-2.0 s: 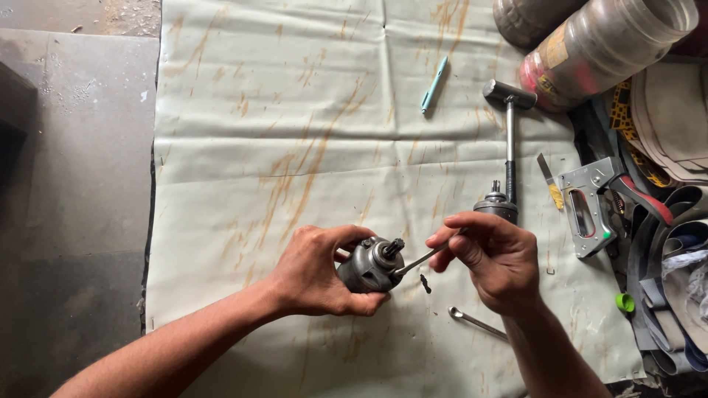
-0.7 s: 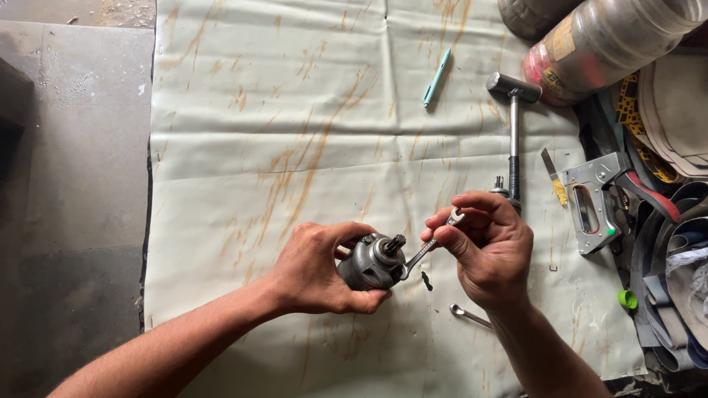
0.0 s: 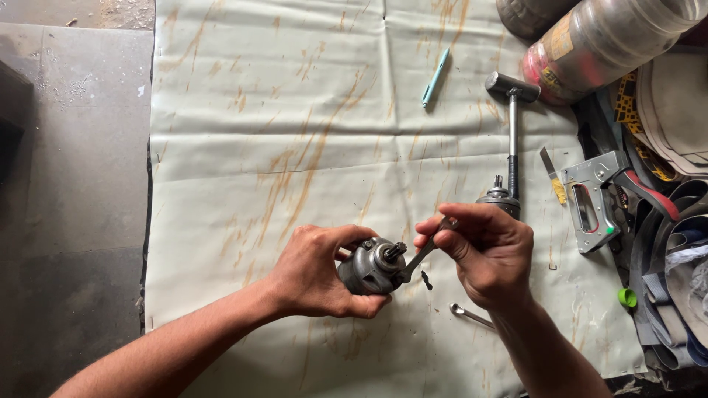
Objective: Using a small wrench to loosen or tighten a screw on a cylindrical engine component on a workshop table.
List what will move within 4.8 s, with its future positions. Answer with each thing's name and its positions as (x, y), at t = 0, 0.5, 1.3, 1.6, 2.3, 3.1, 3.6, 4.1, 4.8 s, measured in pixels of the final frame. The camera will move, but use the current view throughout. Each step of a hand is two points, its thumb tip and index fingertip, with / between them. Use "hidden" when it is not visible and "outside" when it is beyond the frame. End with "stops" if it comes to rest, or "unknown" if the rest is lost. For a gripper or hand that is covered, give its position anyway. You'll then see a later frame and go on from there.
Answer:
small open-ended wrench: (428, 248) (429, 263) (440, 257) (439, 261) (460, 312) (405, 315) (423, 300) (449, 296) (404, 320)
right hand: (445, 238)/(445, 210) (456, 255)/(458, 252) (467, 264)/(469, 237) (470, 265)/(476, 249) (499, 338)/(519, 321) (383, 337)/(398, 344) (430, 331)/(437, 331) (457, 299)/(487, 298) (394, 350)/(395, 361)

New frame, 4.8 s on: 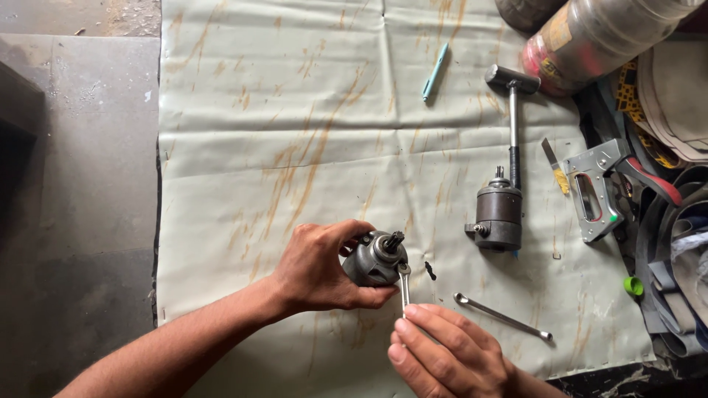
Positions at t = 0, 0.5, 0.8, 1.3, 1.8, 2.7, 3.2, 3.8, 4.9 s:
small open-ended wrench: (406, 304) (432, 282) (430, 240) (431, 314) (399, 314) (437, 262) (445, 289) (435, 286) (439, 253)
right hand: (396, 334)/(397, 342) (450, 305)/(450, 300) (458, 249)/(454, 243) (431, 322)/(445, 321) (393, 330)/(397, 326) (450, 265)/(451, 260) (447, 307)/(462, 299) (438, 297)/(444, 292) (456, 240)/(459, 228)

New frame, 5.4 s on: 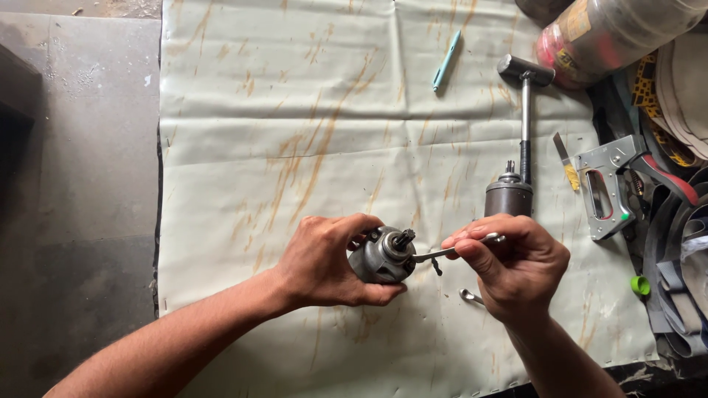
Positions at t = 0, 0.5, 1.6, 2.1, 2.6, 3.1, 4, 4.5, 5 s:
right hand: (466, 244)/(478, 236) (463, 248)/(478, 244) (456, 249)/(448, 240) (455, 253)/(446, 206) (456, 243)/(451, 209) (460, 240)/(453, 221) (459, 252)/(448, 224) (467, 239)/(468, 198) (459, 242)/(458, 210)

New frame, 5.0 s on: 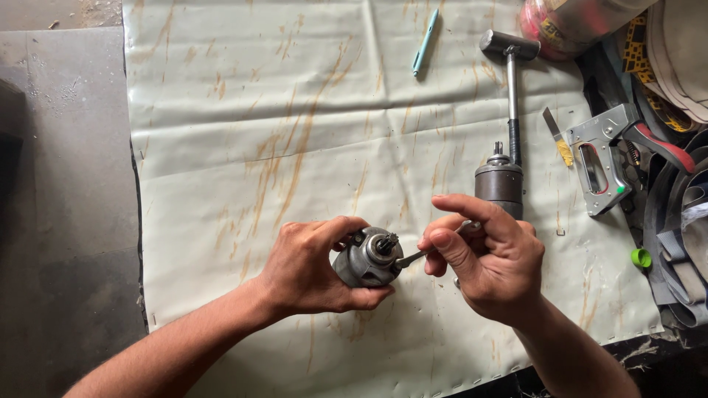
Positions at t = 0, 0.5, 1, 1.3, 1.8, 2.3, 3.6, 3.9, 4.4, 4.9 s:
grey cylindrical starter motor: (368, 259) (369, 259) (362, 245) (364, 262) (384, 279) (377, 285) (364, 260) (367, 264) (368, 255) (364, 244)
small open-ended wrench: (435, 247) (431, 251) (509, 215) (503, 274) (513, 248) (502, 263) (419, 284) (422, 288) (410, 317) (416, 315)
left hand: (383, 288)/(368, 231) (383, 286)/(369, 231) (367, 283)/(369, 215) (390, 303)/(350, 225) (403, 313)/(392, 237) (390, 315)/(373, 206) (383, 295)/(367, 221) (386, 296)/(366, 222) (389, 284)/(365, 221) (382, 274)/(365, 190)
right hand: (440, 236)/(438, 201) (448, 241)/(439, 228) (553, 225)/(532, 201) (529, 281)/(514, 261) (529, 255)/(518, 239) (508, 281)/(515, 267) (458, 316)/(434, 301) (455, 323)/(431, 303) (424, 285)/(428, 272) (409, 326)/(422, 324)

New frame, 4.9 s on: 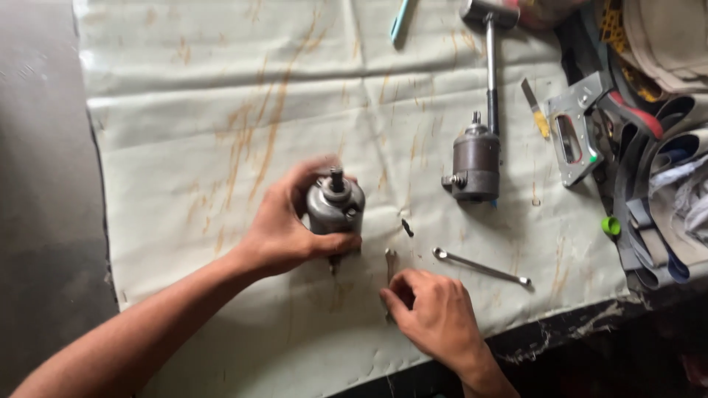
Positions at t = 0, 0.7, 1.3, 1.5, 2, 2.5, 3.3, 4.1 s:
grey cylindrical starter motor: (335, 211) (331, 232) (326, 232) (324, 230) (324, 230) (328, 232) stops
small open-ended wrench: (391, 283) (417, 258) (370, 246) (368, 245) (369, 244) (371, 245) (383, 248) (351, 249)
left hand: (354, 241)/(335, 157) (346, 265)/(346, 212) (341, 262)/(344, 224) (340, 261)/(344, 222) (339, 259)/(341, 222) (345, 259)/(345, 215) (345, 271)/(348, 219) (343, 259)/(341, 215)
right hand: (384, 294)/(397, 292) (416, 267)/(421, 259) (379, 256)/(357, 231) (376, 255)/(352, 229) (376, 253)/(354, 228) (381, 255)/(355, 230) (390, 256)/(370, 247) (370, 256)/(348, 235)

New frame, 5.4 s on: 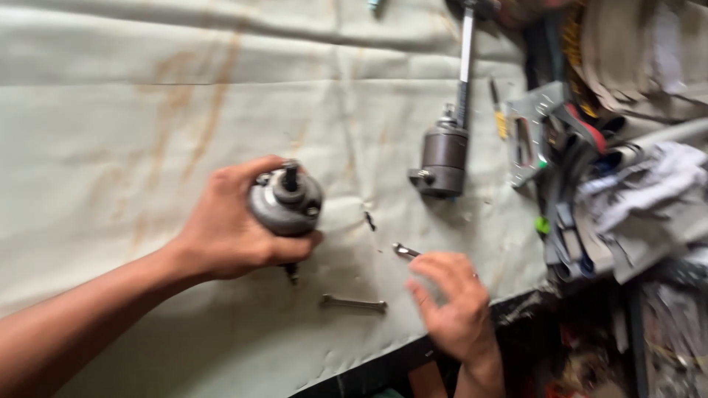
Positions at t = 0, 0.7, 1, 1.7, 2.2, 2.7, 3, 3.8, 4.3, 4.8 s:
grey cylindrical starter motor: (285, 206) (288, 205) (303, 211) (306, 212) (311, 219) (317, 229) (316, 231) (320, 245) (319, 241) (325, 247)
long double-ended ring spanner: (415, 255) (457, 289) (434, 260) (400, 258) (398, 259) (404, 273) (404, 267) (410, 281) (390, 305) (382, 316)
left hand: (316, 243)/(308, 196) (318, 239)/(310, 192) (322, 242)/(316, 186) (323, 248)/(318, 192) (325, 249)/(321, 194) (323, 251)/(323, 193) (322, 254)/(325, 196) (325, 273)/(336, 210) (330, 264)/(328, 203) (346, 268)/(334, 209)
right hand: (404, 285)/(413, 266) (449, 287)/(451, 264) (435, 273)/(428, 242) (419, 292)/(375, 245) (419, 286)/(373, 238) (418, 290)/(372, 253) (417, 288)/(364, 251) (414, 290)/(382, 255) (388, 296)/(379, 298) (372, 298)/(345, 306)

